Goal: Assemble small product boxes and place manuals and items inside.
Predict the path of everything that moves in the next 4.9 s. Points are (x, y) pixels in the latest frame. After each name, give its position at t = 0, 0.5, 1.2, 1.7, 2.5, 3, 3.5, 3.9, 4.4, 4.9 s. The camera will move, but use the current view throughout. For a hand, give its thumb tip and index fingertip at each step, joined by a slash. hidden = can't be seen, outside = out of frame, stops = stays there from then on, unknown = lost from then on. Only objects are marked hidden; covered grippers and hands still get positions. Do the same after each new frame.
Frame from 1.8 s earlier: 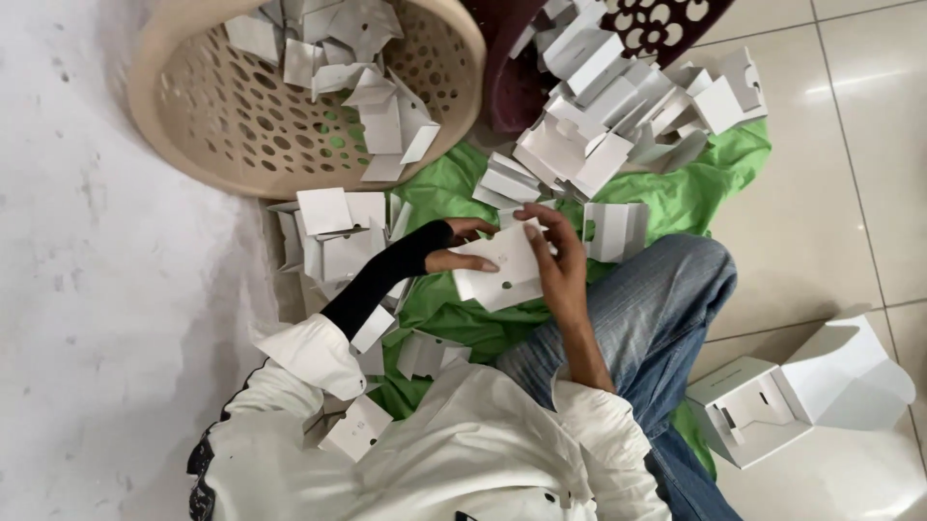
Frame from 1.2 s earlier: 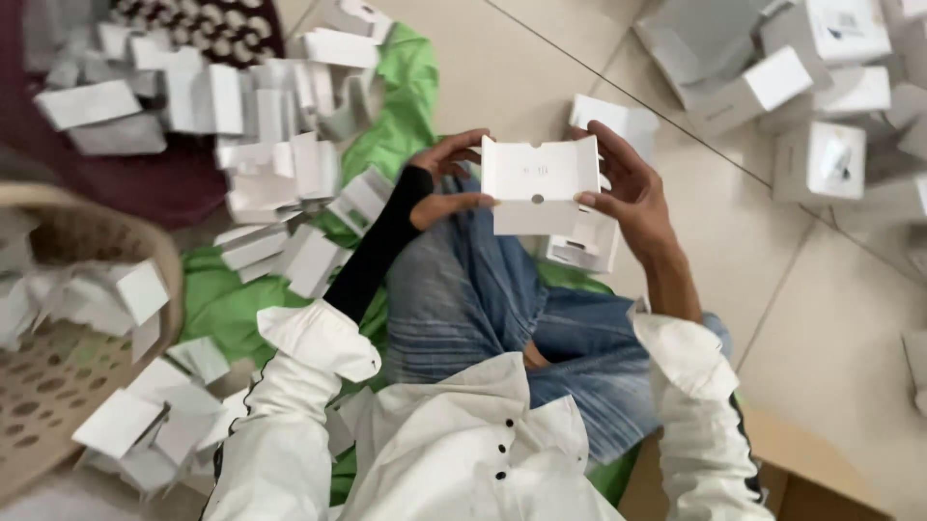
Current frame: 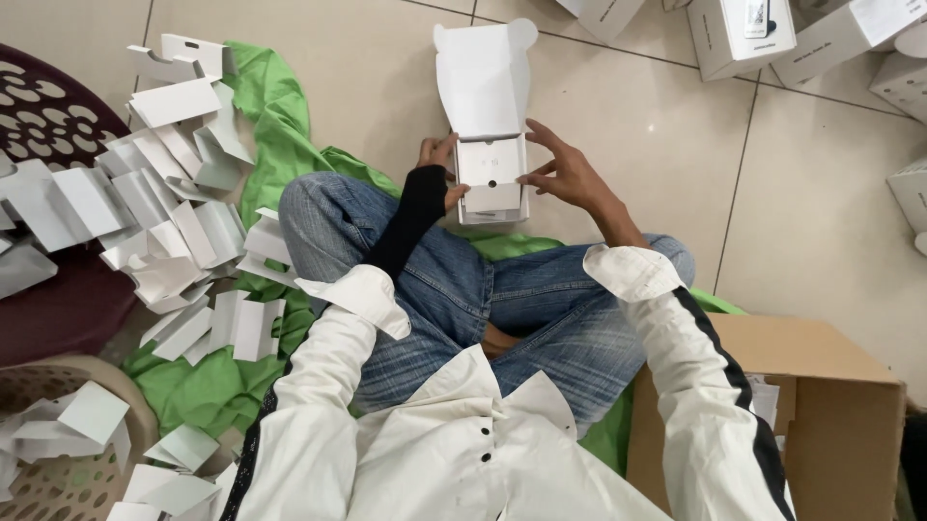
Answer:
white product box: (491, 191) (499, 199) (503, 192) (501, 180) (500, 177) (493, 174) (502, 177) (496, 155) (436, 143) outside
white cardboard insert with round hole: (490, 169) (500, 180) (503, 183) (503, 183) hidden hidden hidden hidden hidden hidden
left hand: (469, 187)/(454, 130) (491, 209)/(476, 151) (459, 94)/(469, 99) (472, 124)/(472, 128) (492, 171)/(457, 138) (470, 219)/(459, 178) (478, 221)/(461, 164) (477, 207)/(475, 134) (453, 206)/(420, 143) (435, 168)/(416, 112)
right hand: (518, 183)/(523, 120) (513, 211)/(527, 155) (577, 108)/(551, 114) (554, 127)/(528, 135) (522, 169)/(539, 136) (511, 229)/(524, 187) (523, 232)/(540, 178) (524, 203)/(514, 156) (454, 178)/(433, 148) (439, 161)/(428, 107)

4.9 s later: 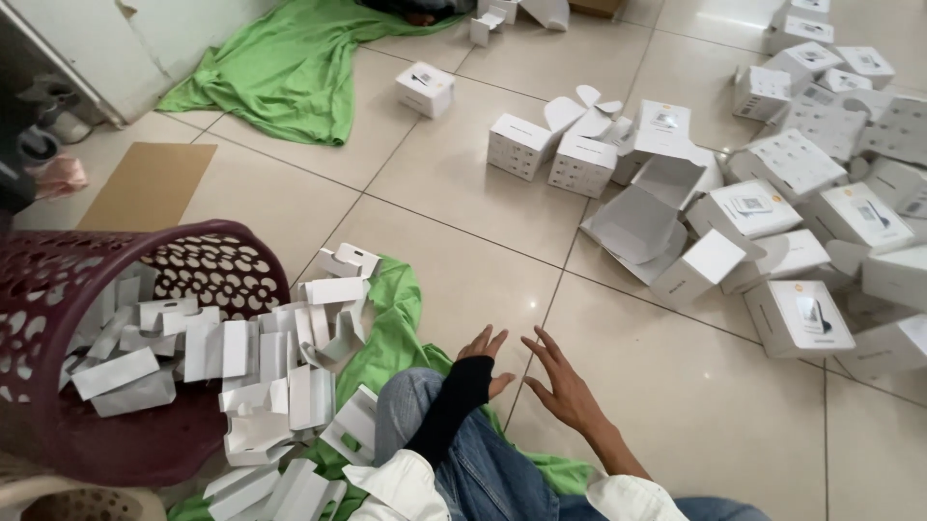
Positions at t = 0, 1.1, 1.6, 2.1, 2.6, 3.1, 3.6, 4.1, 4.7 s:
white product box: (798, 318) (820, 304) (758, 326) (594, 413) (554, 441) (569, 436) (558, 418) (554, 426) (564, 402)
left hand: (510, 379)/(502, 330) (735, 360)/(755, 324) (719, 351)/(713, 310) (559, 409)/(549, 392) (531, 390)/(522, 362) (539, 416)/(537, 396) (533, 414)/(508, 393) (532, 446)/(537, 434) (527, 437)/(527, 409)
right hand: (525, 381)/(523, 337) (810, 353)/(849, 317) (775, 343)/(769, 354) (629, 448)/(634, 428) (616, 473)/(608, 453) (607, 472)/(624, 446) (585, 473)/(610, 444) (636, 474)/(637, 448) (587, 461)/(604, 438)

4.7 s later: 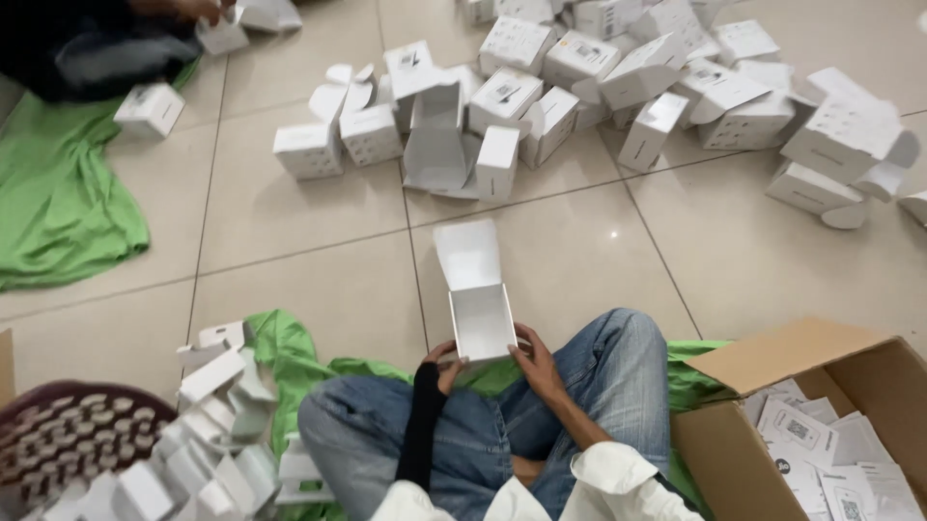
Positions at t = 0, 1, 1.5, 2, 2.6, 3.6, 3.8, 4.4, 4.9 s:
white product box: (482, 318) (473, 340) (473, 340) (473, 340) (473, 340) (473, 340) (473, 340) (469, 337) (462, 328)
bunch of paper manuals: hidden hidden (816, 472) (826, 463) (743, 390) (548, 373) (500, 349) (460, 338) (457, 325)
left hand: (464, 359)/(454, 339) (684, 357)/(686, 338) outside/(905, 475) (875, 517)/(887, 467) (751, 387)/(763, 374) (554, 362)/(556, 353) (476, 345)/(470, 329) (447, 368)/(430, 347) (445, 364)/(429, 343)
right hand: (507, 344)/(513, 322) outside (812, 488)/(825, 484) outside/(857, 509) (838, 478)/(852, 460) (568, 377)/(573, 362) (508, 354)/(503, 342) (471, 346)/(465, 315) (456, 353)/(440, 348)

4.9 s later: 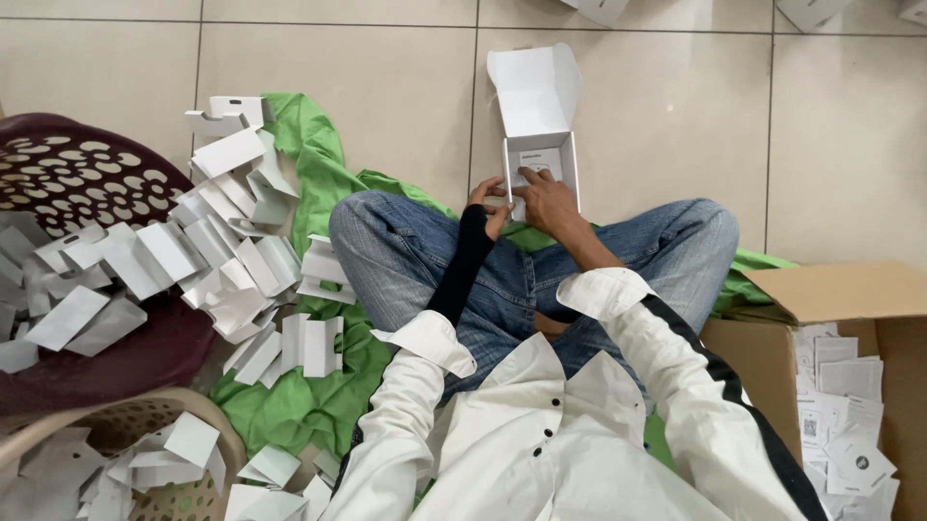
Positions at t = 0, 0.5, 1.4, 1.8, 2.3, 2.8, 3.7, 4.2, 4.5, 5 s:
white product box: (540, 174) (538, 179) (557, 214) stops
bunch of paper manuals: (539, 169) (533, 184) (544, 235) (544, 235) (544, 235) hidden hidden hidden hidden hidden
white cardboard insert with slot: (311, 344) (311, 344) (352, 384) (362, 394) (369, 328) (510, 246) (558, 201) (557, 201) (554, 201) (554, 217)
left hand: (511, 209)/(501, 180) (511, 210)/(497, 181) (358, 408)/(313, 392) (374, 428)/(328, 408) (337, 366)/(296, 339) (443, 209)/(474, 228) (553, 190)/(556, 164) (535, 192)/(544, 170) (529, 183)/(540, 171) (486, 260)/(475, 212)
right hand: (528, 202)/(511, 189) (541, 193)/(535, 177) (358, 406)/(311, 392) (370, 405)/(338, 394) (389, 316)/(370, 296) (548, 254)/(543, 206) (587, 195)/(583, 165) (584, 188)/(579, 169) (584, 180)/(573, 173) (550, 183)/(539, 178)

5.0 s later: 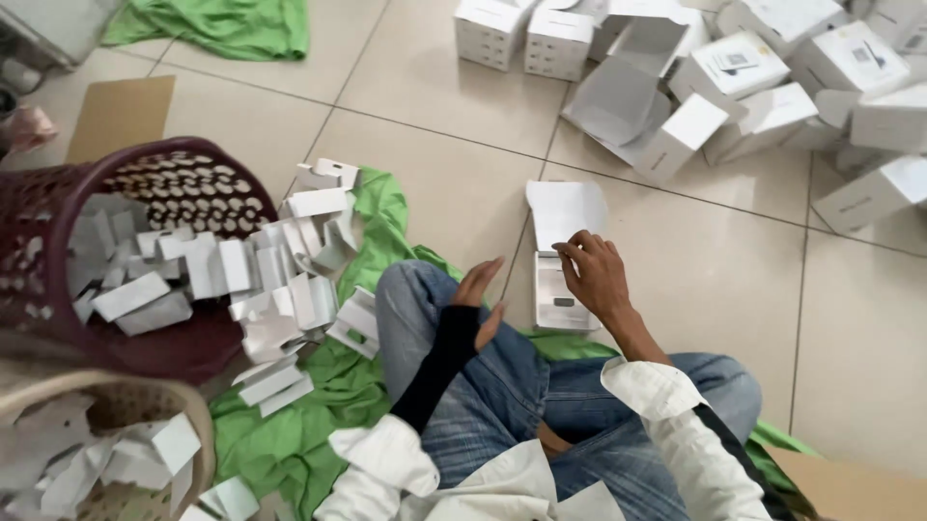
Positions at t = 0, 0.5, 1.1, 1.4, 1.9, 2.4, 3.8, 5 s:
white cardboard insert with slot: (562, 287) (588, 317) stops
white cardboard insert with round hole: hidden hidden outside (273, 485) (420, 382) (534, 387) (533, 442) (599, 387)
left hand: (500, 304)/(501, 260) (243, 478)/(191, 471) (254, 513)/(232, 513) outside/(225, 472) (434, 377)/(425, 340) (494, 390)/(511, 351) (469, 347)/(512, 345) (559, 405)/(583, 336)
right hand: (564, 256)/(556, 250) (313, 413)/(289, 411) outside (281, 435)/(275, 404) (416, 409)/(400, 339) (591, 442)/(601, 365) (579, 454)/(588, 410) (617, 361)/(610, 353)

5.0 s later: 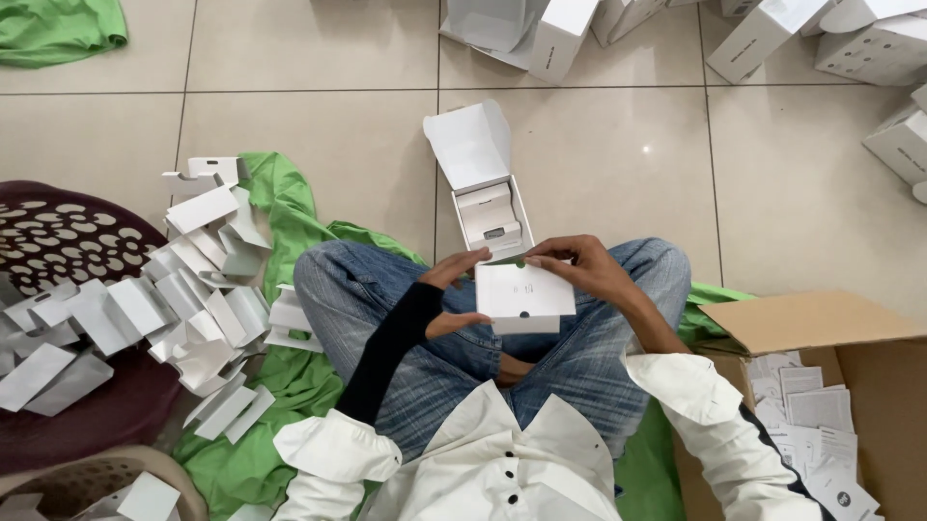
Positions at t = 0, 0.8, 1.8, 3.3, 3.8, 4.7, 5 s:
white product box: (492, 219) (492, 219) (486, 251) (475, 211) (482, 212) (468, 179) (417, 198)
white cardboard insert with round hole: (523, 292) (478, 220) (483, 236) hidden hidden hidden hidden
left hand: (489, 323)/(489, 251) (459, 243)/(441, 198) (476, 258)/(455, 214) (459, 207)/(434, 189) (466, 262)/(455, 230) (452, 225)/(454, 173) (438, 251)/(410, 194)
right hand: (533, 264)/(528, 259) (511, 225)/(490, 174) (497, 261)/(500, 209) (491, 204)/(509, 172) (509, 252)/(517, 228) (490, 216)/(479, 181) (457, 228)/(430, 203)

